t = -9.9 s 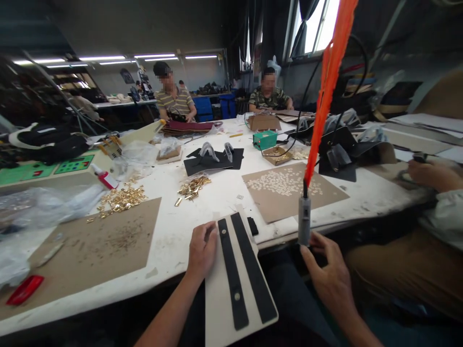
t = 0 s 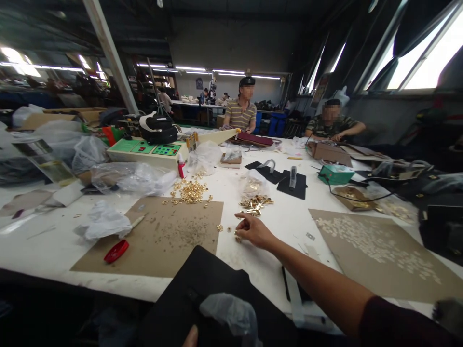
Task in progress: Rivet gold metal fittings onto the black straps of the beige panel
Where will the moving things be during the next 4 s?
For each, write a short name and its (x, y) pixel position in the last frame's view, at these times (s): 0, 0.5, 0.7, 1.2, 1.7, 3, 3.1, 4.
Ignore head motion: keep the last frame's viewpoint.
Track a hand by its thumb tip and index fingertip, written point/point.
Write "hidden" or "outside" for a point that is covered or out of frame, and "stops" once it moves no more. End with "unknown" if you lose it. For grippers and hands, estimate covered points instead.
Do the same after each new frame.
gold oval fitting: (238, 238) (299, 252) (305, 249) (297, 244) stops
gold oval fitting: hidden hidden hidden hidden hidden (308, 282) (308, 281) (314, 272)
right hand: (238, 234)/(234, 219) (306, 251)/(300, 246) (315, 251)/(308, 245) (320, 258)/(315, 254) (308, 276)/(297, 263) (312, 279)/(310, 283) (313, 281)/(307, 279) (317, 275)/(310, 270)

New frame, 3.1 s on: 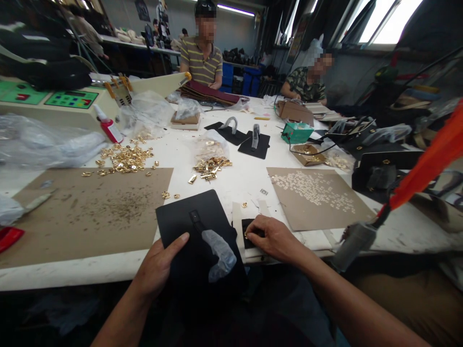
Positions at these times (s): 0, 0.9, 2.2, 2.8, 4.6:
beige panel with black straps: (201, 251) (202, 248) (201, 248) (202, 249) outside
gold oval fitting: (246, 236) (253, 226) (246, 227) stops
right hand: (251, 235)/(246, 234) (255, 229)/(250, 226) (250, 230)/(248, 232) (253, 232)/(253, 234) outside/(375, 340)

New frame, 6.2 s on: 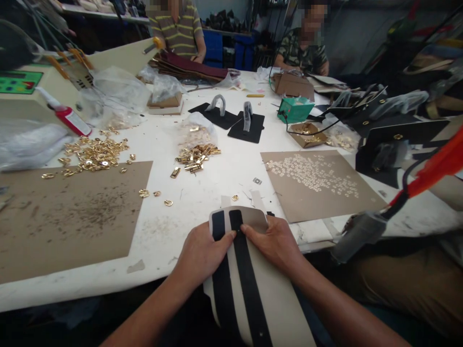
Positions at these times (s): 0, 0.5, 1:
left hand: (231, 232)/(230, 232) (228, 226)/(229, 221) (229, 225)/(227, 214)

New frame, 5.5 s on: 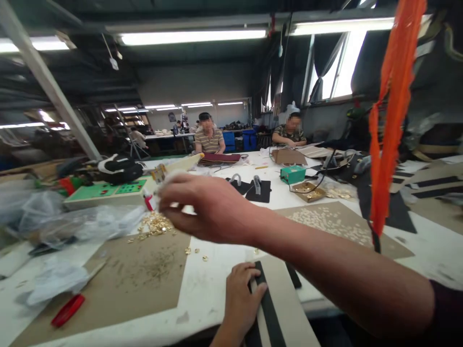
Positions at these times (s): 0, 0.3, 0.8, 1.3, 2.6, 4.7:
grey electric screwdriver: hidden (366, 280) (366, 280) (366, 280) (278, 232) (376, 278)
beige panel with black straps: (276, 307) (282, 335) (280, 334) (282, 334) (281, 330) hidden

